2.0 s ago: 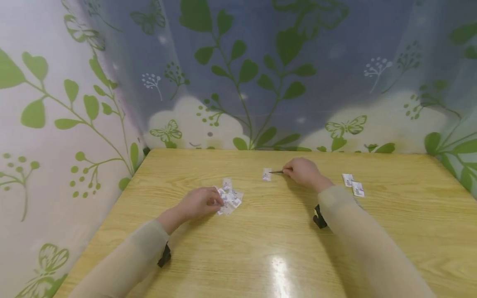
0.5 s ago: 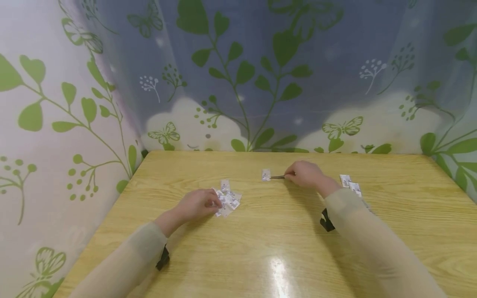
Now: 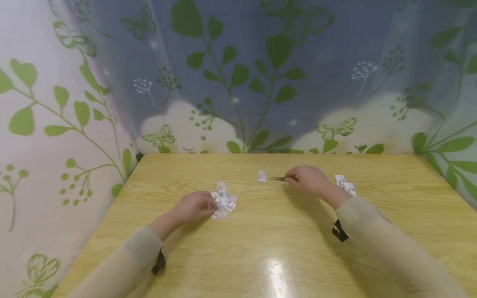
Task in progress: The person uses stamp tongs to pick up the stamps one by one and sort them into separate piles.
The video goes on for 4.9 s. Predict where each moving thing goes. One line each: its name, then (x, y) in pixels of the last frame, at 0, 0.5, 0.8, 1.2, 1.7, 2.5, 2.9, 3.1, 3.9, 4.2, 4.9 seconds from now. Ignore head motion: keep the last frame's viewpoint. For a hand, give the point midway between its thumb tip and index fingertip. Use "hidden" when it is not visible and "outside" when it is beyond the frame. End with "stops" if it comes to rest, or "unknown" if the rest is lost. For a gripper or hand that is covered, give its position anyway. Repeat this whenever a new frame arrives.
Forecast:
metal stamp tongs: (280, 179) (263, 188) (250, 201) (237, 209) (237, 208) (234, 209) (240, 209) (251, 205) (279, 212) (278, 211) (282, 215)
small pale postage stamp: hidden hidden hidden hidden (221, 214) (221, 214) (225, 213) (235, 208) (263, 216) stops
left hand: (218, 208) (218, 208) (218, 208) (218, 208) (217, 207) (216, 208) (216, 207) (217, 205) (252, 211) (253, 213) (253, 215)
right hand: (283, 178) (267, 187) (254, 200) (241, 205) (241, 204) (239, 205) (245, 205) (256, 201) (283, 208) (281, 207) (284, 212)

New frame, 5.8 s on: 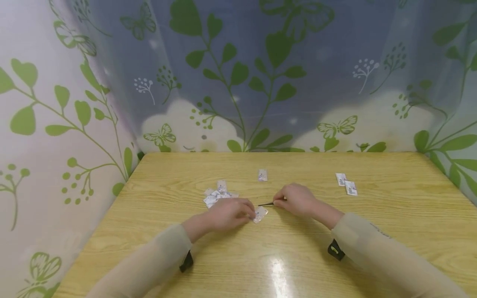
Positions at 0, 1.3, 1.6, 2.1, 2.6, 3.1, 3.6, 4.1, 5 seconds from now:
metal stamp tongs: (269, 204) (273, 207) (270, 207) (271, 208) (280, 196) (294, 181) (292, 168) (281, 175) (294, 170)
small pale postage stamp: (260, 214) (257, 214) (256, 213) (256, 213) (264, 199) (277, 183) (276, 171) (267, 178) (267, 180)
left hand: (252, 216) (251, 218) (250, 218) (245, 211) (216, 202) (215, 207) stops
right hand: (272, 201) (275, 203) (272, 203) (274, 204) (284, 193) (296, 180) (293, 168) (284, 176) (295, 170)

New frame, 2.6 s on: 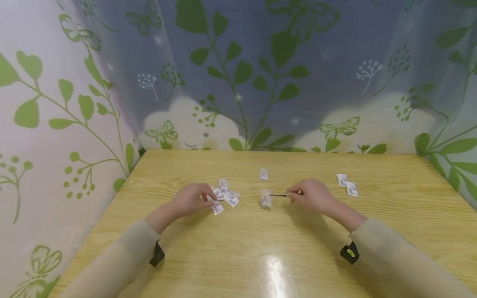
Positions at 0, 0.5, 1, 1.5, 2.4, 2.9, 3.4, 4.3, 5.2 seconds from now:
metal stamp tongs: (282, 195) (295, 181) (294, 168) (283, 175) (295, 170) (276, 186) (249, 203) (232, 201) (230, 201)
small pale postage stamp: (265, 198) (279, 182) (278, 170) (269, 177) stops
right hand: (285, 192) (297, 179) (295, 168) (286, 175) (296, 170) (279, 185) (254, 201) (236, 201) (235, 199)

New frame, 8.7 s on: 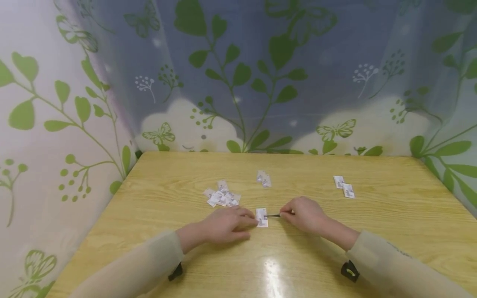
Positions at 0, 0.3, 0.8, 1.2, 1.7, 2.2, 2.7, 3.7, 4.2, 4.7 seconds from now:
metal stamp tongs: (276, 215) (287, 210) (324, 204) (345, 198) (369, 193) (370, 195) (355, 190) (348, 184) (286, 184) (249, 191)
white printed postage stamp: (262, 218) (271, 211) (307, 203) (327, 196) (351, 189) (352, 194) (339, 191) stops
left hand: (254, 224) (249, 219) (223, 202) (219, 197) stops
right hand: (279, 211) (289, 206) (325, 202) (346, 197) (369, 191) (369, 194) (354, 189) (347, 183) (288, 183) (253, 189)

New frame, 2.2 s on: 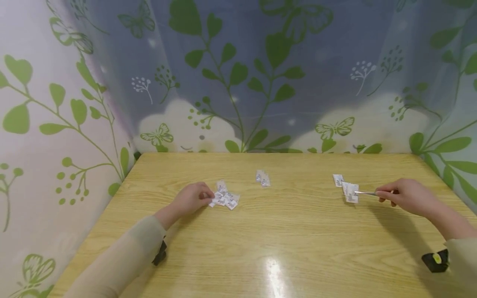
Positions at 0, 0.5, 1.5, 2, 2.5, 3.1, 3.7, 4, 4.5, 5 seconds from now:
metal stamp tongs: (369, 194) (354, 188) (348, 183) (284, 184) (248, 192) (236, 192) (231, 194) (231, 194) (230, 194) (236, 192)
white printed postage stamp: (351, 193) (338, 190) stops
right hand: (368, 192) (353, 188) (346, 182) (287, 182) (252, 189) (240, 189) (236, 191) (236, 191) (234, 191) (241, 189)

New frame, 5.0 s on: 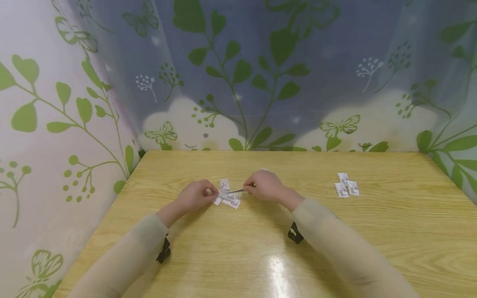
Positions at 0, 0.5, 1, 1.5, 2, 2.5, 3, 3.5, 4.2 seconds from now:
metal stamp tongs: (239, 190) (273, 200) (284, 211) (281, 212) (281, 215) (276, 224) (275, 219) (285, 212) (334, 202)
white printed postage stamp: (227, 195) (258, 204) (269, 214) (266, 215) (266, 218) (261, 224) (261, 225) (268, 217) (315, 202)
left hand: (219, 194) (239, 202) (253, 216) (254, 218) (255, 218) (256, 219) (257, 219) (244, 208) (216, 198)
right hand: (244, 188) (277, 198) (286, 208) (284, 209) (286, 214) (278, 221) (280, 216) (288, 208) (335, 199)

